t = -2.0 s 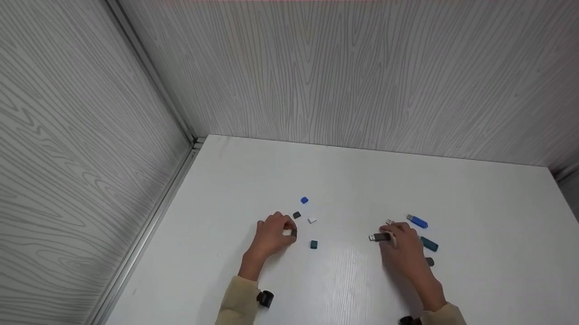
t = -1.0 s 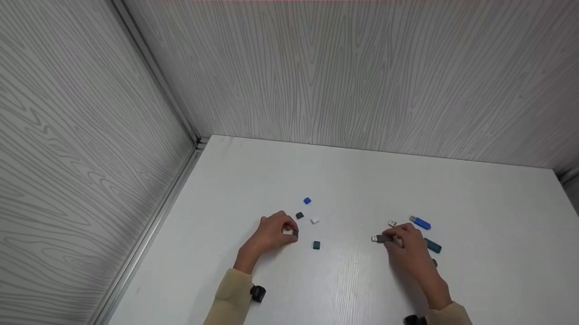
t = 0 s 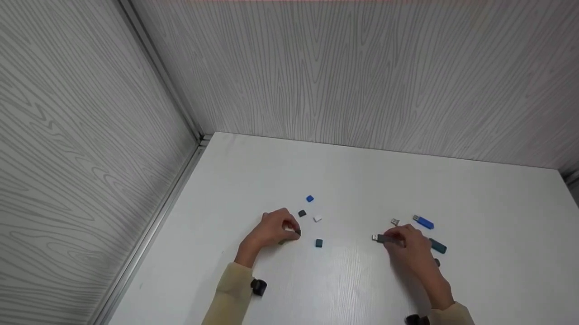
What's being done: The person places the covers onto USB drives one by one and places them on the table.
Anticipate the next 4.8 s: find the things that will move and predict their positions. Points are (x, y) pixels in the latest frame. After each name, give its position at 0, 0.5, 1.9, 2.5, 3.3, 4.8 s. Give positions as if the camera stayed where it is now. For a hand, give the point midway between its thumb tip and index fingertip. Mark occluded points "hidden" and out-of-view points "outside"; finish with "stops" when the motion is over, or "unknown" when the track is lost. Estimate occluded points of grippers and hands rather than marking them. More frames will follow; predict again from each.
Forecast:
dark grey USB drive: (383, 238) (380, 240) (378, 239) (375, 237) (369, 243) (364, 252)
dark grey USB cap: (298, 231) (299, 232) (303, 228) (315, 229) (321, 234) (344, 251)
left hand: (295, 229) (295, 226) (301, 222) (312, 223) (317, 229) (340, 243)
right hand: (383, 235) (382, 236) (380, 236) (376, 234) (370, 239) (364, 247)

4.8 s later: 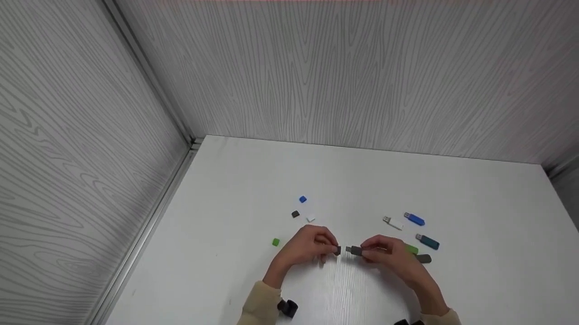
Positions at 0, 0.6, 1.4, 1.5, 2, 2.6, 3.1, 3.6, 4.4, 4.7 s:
dark grey USB drive: (356, 251) (353, 255) (352, 256) (352, 256) (351, 257) (351, 257) (351, 258) (350, 260) (349, 261) (348, 264)
dark grey USB cap: (337, 250) (339, 253) (340, 254) (340, 254) (342, 255) (342, 255) (342, 256) (341, 258) (341, 260) (339, 262)
left hand: (333, 243) (334, 246) (335, 247) (336, 248) (338, 248) (338, 250) (338, 251) (338, 252) (340, 256) (339, 258)
right hand: (357, 246) (355, 250) (353, 250) (353, 250) (353, 252) (353, 252) (352, 253) (351, 254) stops

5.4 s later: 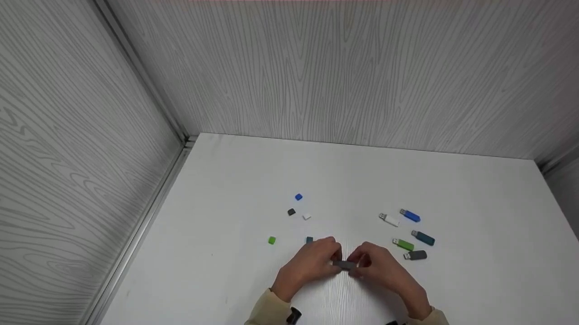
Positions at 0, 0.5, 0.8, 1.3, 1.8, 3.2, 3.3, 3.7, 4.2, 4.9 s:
left hand: (335, 259) (332, 260) (330, 260) (330, 262) (332, 259) (300, 239) (298, 238) (289, 232) (279, 227) (266, 227)
right hand: (345, 262) (345, 264) (347, 264) (348, 267) (347, 263) (362, 249) (363, 249) (371, 245) (378, 244) (391, 240)

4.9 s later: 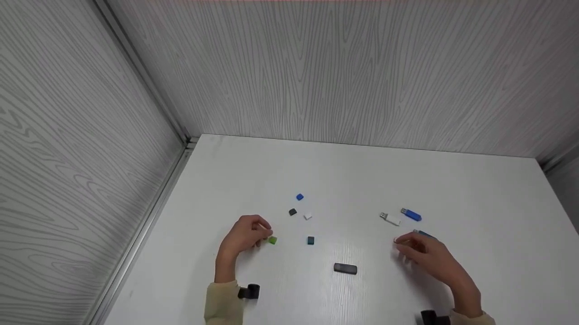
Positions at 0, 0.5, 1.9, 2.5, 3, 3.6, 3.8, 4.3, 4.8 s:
left hand: (267, 227) (267, 229) (269, 233) stops
right hand: (392, 239) (401, 238) (407, 242) stops

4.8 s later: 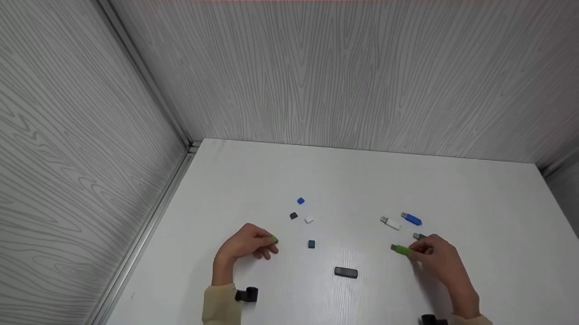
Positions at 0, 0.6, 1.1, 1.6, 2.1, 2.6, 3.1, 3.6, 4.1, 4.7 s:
lime green USB drive: (403, 250) (398, 251) (395, 249) (393, 245) (392, 243) (390, 241) (385, 241) (379, 244) (371, 247) (368, 249)
lime green USB cap: (273, 239) (280, 243) (290, 246) (297, 248) (301, 245) (309, 238) (319, 237) (327, 241) (331, 245) (335, 249)
left hand: (272, 239) (279, 243) (288, 245) (295, 245) (298, 240) (307, 232) (318, 232) (324, 235) (329, 240) (333, 243)
right hand: (405, 247) (401, 248) (397, 248) (394, 243) (395, 241) (392, 237) (387, 237) (381, 238) (373, 241) (369, 243)

